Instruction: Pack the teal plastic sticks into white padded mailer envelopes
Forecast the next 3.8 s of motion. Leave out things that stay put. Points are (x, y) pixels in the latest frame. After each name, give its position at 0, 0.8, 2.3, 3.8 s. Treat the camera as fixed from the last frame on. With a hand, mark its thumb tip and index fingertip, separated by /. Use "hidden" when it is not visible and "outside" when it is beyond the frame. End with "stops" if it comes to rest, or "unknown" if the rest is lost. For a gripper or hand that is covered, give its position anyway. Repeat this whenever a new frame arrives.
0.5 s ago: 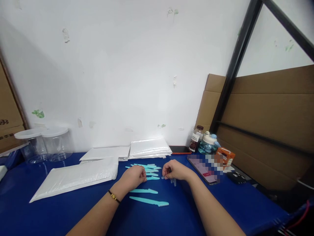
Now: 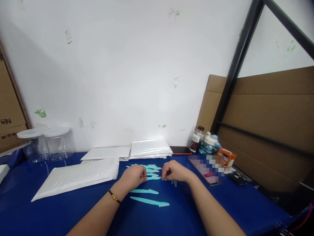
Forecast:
teal plastic stick: (150, 201) (150, 201) (150, 201) (152, 186)
left hand: (145, 180)/(145, 180) (149, 176)/(148, 175) (152, 195)/(151, 184) (147, 188)/(149, 187)
right hand: (166, 180)/(162, 180) (169, 172)/(166, 172) (178, 187)/(172, 180) (164, 189)/(160, 183)

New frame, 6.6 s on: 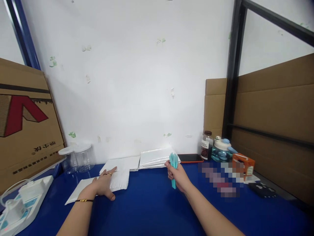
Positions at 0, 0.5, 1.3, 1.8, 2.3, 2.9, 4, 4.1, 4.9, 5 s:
white padded mailer: (101, 184) (138, 177) (138, 177) (134, 179) (130, 181) (133, 183) (133, 184) (134, 185) (135, 185) (140, 186)
bunch of teal plastic sticks: (174, 169) (186, 159) (163, 134) (160, 133) (157, 137) (155, 140) (150, 140) (151, 142) hidden hidden
left hand: (109, 199)/(115, 167) (136, 180)/(153, 167) (140, 167)/(161, 158) (139, 171)/(161, 160) (136, 175)/(160, 159) (137, 175)/(159, 158) (138, 174)/(156, 166) (138, 173)/(157, 167) (140, 164)/(157, 165) (148, 159)/(158, 159)
right hand: (166, 163)/(167, 165) (186, 148)/(182, 157) (160, 123)/(157, 132) (152, 124)/(153, 133) (151, 129)/(151, 138) (146, 134)/(147, 143) (137, 150)/(141, 153) (138, 154)/(143, 156) (149, 154)/(150, 153) (153, 152)/(154, 151)

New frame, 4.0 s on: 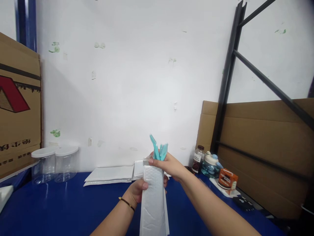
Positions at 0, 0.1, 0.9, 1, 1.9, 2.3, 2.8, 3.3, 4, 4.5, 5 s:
white padded mailer: (154, 200) (153, 200) (152, 201) (154, 201) (161, 204) (153, 173) (110, 171) (111, 170) stops
white padded mailer: (138, 167) (138, 167) (138, 167) (138, 167) (138, 167) (138, 167) (138, 167) (151, 165) (157, 174) (146, 174) (146, 167)
left hand: (149, 188)/(165, 179) (149, 187)/(165, 179) (149, 176)/(164, 177) (154, 170)/(161, 171) (158, 168)/(158, 156) (149, 178)/(153, 173) (102, 181)/(113, 166) (110, 178)/(115, 160) (155, 189)/(159, 158) (150, 176)/(158, 170) (155, 177)/(159, 167)
right hand: (150, 161)/(150, 163) (150, 165)/(151, 167) (159, 165)/(158, 164) (161, 164)/(159, 162) (164, 171)/(163, 170) (173, 161)/(171, 158) (174, 173)/(169, 168) (168, 170)/(161, 163) (171, 166)/(166, 163) (165, 177)/(162, 178) (165, 177)/(162, 182)

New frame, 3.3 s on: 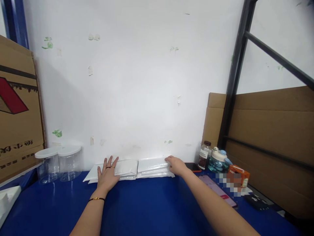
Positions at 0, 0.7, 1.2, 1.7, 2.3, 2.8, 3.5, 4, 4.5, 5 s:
white padded mailer: (155, 164) (163, 176) (155, 173) (157, 167) (126, 186) (123, 165) (119, 177) (85, 212) (90, 206) (90, 206)
bunch of teal plastic sticks: hidden hidden hidden (176, 185) (172, 193) (166, 197) (168, 203) (171, 208) stops
left hand: (114, 176)/(117, 158) (159, 189)/(162, 156) (154, 175)/(162, 168) (159, 176)/(164, 166) (122, 202)/(141, 177) (135, 168)/(141, 166) (104, 193)/(116, 169) (134, 196)/(138, 187) (158, 188)/(157, 188) (154, 185)/(153, 187)
right hand: (173, 167)/(165, 161) (176, 164)/(171, 162) (171, 176)/(166, 176) (170, 175)/(167, 180) (176, 176)/(175, 182) (171, 179)/(172, 182) (174, 180)/(175, 186) (181, 191)/(179, 194) (171, 188)/(168, 188) (176, 185)/(175, 183)

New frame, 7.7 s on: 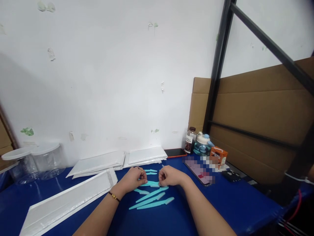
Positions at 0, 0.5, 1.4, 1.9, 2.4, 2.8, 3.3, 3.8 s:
teal plastic stick: (152, 182) (151, 172) (145, 174) hidden hidden hidden hidden hidden
teal plastic stick: hidden (146, 179) (144, 178) (145, 173) hidden hidden hidden hidden
teal plastic stick: hidden (148, 184) (148, 184) (148, 184) (144, 174) (145, 176) hidden hidden
teal plastic stick: (141, 191) (141, 191) (141, 191) (141, 191) (141, 191) (140, 189) (145, 174) hidden
teal plastic stick: (152, 194) (152, 194) (152, 194) (152, 194) (152, 194) (152, 194) (152, 194) (151, 186)
left hand: (147, 181)/(146, 182) (146, 171)/(144, 166) (140, 179)/(140, 176) (140, 175)/(140, 173) (139, 175)/(138, 176) (139, 192)/(138, 187) (140, 175)/(139, 173) (149, 186)/(147, 187)
right hand: (161, 186)/(162, 185) (161, 176)/(162, 176) (151, 180)/(151, 177) (160, 177)/(161, 172) (163, 175)/(164, 173) (155, 184)/(156, 182) (163, 171)/(164, 170) (160, 187)/(161, 186)

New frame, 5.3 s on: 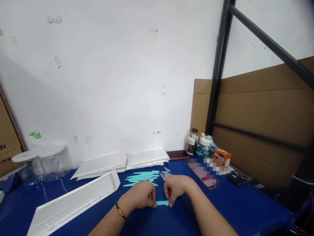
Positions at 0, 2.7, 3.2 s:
teal plastic stick: (160, 203) (145, 191) (145, 191)

